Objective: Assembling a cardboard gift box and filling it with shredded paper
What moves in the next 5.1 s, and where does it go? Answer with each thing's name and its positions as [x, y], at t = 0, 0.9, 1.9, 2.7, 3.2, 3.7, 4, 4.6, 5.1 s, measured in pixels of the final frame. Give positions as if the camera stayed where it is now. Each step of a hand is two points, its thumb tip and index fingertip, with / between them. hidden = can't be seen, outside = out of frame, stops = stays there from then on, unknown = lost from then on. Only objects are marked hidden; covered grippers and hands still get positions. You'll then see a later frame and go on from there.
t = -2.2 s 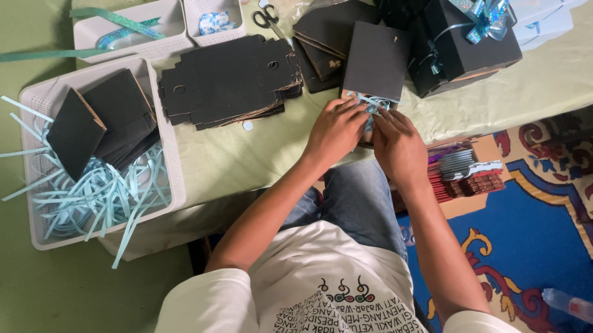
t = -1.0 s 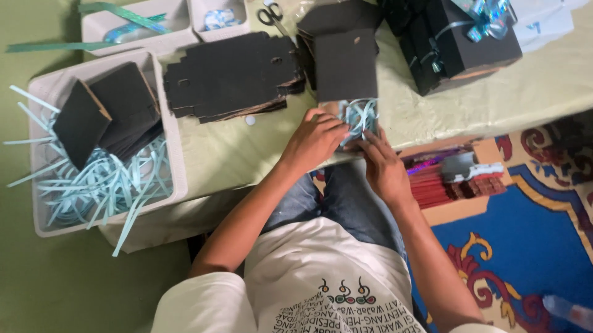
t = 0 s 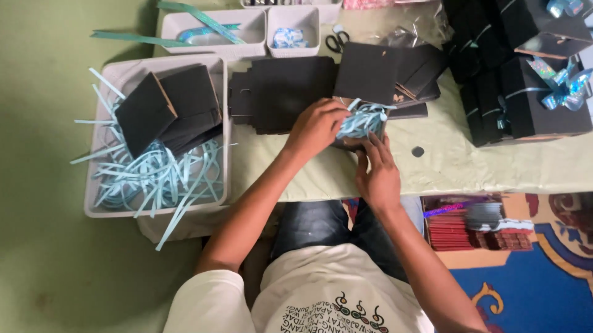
black sliding cardboard gift box: [365, 91] [378, 89] [377, 94] [380, 99] [401, 123] [404, 122] [404, 121] [403, 120] [399, 118]
bunch of light blue shredded paper: [362, 119] [363, 124] [359, 128] [372, 132] [394, 158] [395, 156] [390, 157] [390, 153] [387, 150]
left hand: [339, 119]/[346, 120] [359, 129]/[358, 116] [354, 109]/[356, 88] [360, 115]/[369, 111] [380, 153]/[385, 148] [386, 149]/[381, 146] [381, 144]/[378, 145] [380, 144]/[379, 142] [369, 145]/[372, 143]
right hand: [359, 150]/[361, 140] [373, 133]/[375, 120] [372, 125]/[376, 125] [379, 124]/[403, 109] [426, 141]/[430, 134] [400, 152]/[413, 135] [392, 152]/[397, 140] [381, 160]/[386, 144] [384, 155]/[382, 147]

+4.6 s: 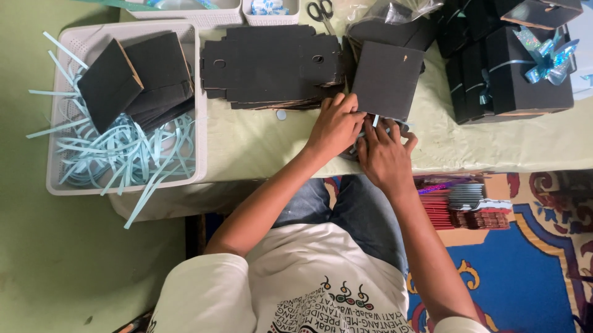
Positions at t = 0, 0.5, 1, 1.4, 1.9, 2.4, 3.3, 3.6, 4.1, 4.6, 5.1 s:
black sliding cardboard gift box: [385, 96] [380, 94] [378, 98] [372, 104] [375, 101] stops
small pink patterned box: hidden hidden hidden hidden hidden hidden hidden hidden hidden outside [396, 34]
clear plastic bag: [400, 10] [400, 10] [400, 10] [400, 10] [400, 10] outside outside outside outside outside outside
left hand: [361, 121]/[360, 120] [350, 123]/[353, 121] [346, 117]/[347, 102] [335, 117]/[335, 104] [361, 41]/[370, 38] [370, 15]/outside outside outside outside outside/[354, 6] [373, 33]/[363, 27]
right hand: [361, 138]/[367, 121] [363, 132]/[362, 124] [420, 118]/[415, 108] [418, 115]/[412, 104] [418, 51]/[404, 41] [380, 12]/[374, 7] [364, 6]/outside outside outside outside [394, 46]/[406, 38]

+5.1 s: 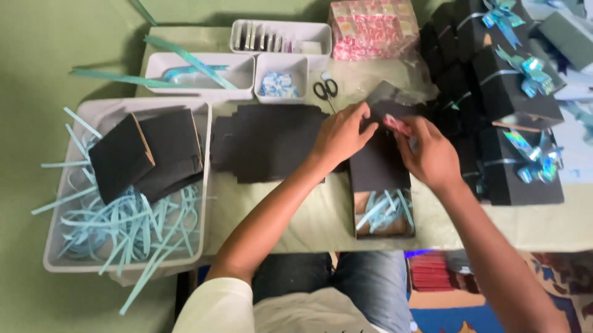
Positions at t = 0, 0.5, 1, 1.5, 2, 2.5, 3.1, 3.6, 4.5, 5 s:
small pink patterned box: [397, 125] [381, 201] [370, 194] hidden hidden hidden hidden hidden hidden [372, 197]
small clear plastic case: hidden hidden hidden hidden [305, 43] [304, 51] [306, 50] [308, 48] [383, 140] [383, 214]
left hand: [376, 125]/[366, 118] [376, 163]/[373, 147] [376, 162]/[374, 148] [315, 85]/[317, 79] [289, 51]/[298, 47] [290, 48]/[297, 50] [290, 49]/[297, 53] [290, 51]/[297, 53] [369, 144]/[372, 126] [366, 225]/[374, 227]
right hand: [395, 135]/[406, 130] [390, 217]/[385, 207] [382, 208]/[375, 200] [365, 137]/[364, 134] [312, 42]/[304, 40] [304, 50]/[304, 57] [309, 53]/[311, 48] [309, 51]/[316, 30] [399, 149]/[398, 137] [401, 241]/[392, 233]

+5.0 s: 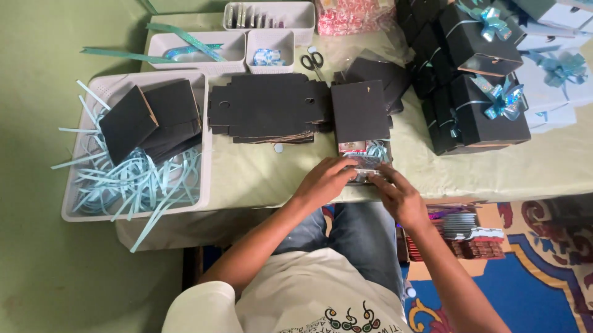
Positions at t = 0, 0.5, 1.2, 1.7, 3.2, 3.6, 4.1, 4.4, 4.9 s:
black sliding cardboard gift box: [362, 130] [362, 130] [362, 130] [362, 130] [362, 130] [362, 130] [361, 142] [361, 164] [329, 187]
bunch of light blue shredded paper: [373, 152] [373, 152] [373, 152] [373, 152] [373, 152] [373, 152] [376, 156] [384, 177] [352, 184]
small pink patterned box: [352, 147] [352, 147] [352, 147] [352, 147] [352, 147] [352, 147] [358, 156] [373, 178] hidden
small clear plastic case: [366, 169] [364, 161] [366, 169] [366, 169] [366, 169] [366, 169] [371, 173] [392, 185] [365, 187]
small blue and white packets: hidden hidden hidden hidden [369, 150] [364, 171] [371, 178] [393, 190] [369, 189]
left hand: [348, 174]/[355, 174] [349, 176]/[355, 173] [275, 58]/[279, 54] [280, 55]/[281, 51] [360, 152]/[365, 145] [345, 138]/[342, 127] [349, 150]/[323, 143] [304, 156]/[297, 152] [294, 163]/[286, 148]
right hand: [380, 184]/[370, 176] [366, 177]/[368, 172] [296, 64]/[293, 58] [290, 56]/[292, 55] [373, 151]/[380, 142] [380, 172]/[393, 158] [400, 178]/[405, 171] [424, 176]/[420, 171] [385, 162]/[372, 154]

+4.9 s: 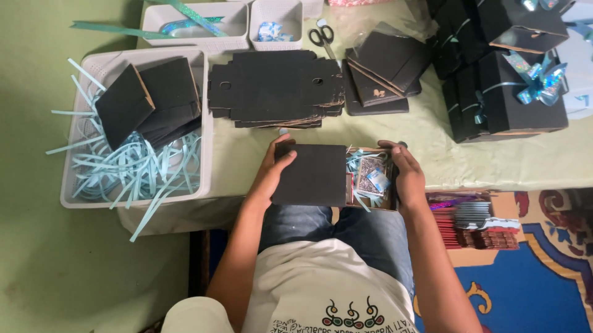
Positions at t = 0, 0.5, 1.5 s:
small clear plastic case: [372, 176] [371, 170] [361, 172]
small blue and white packets: [377, 179] [375, 172] [365, 176]
right hand: [396, 149]/[382, 141] [386, 144]/[367, 137] [376, 149]/[361, 146]

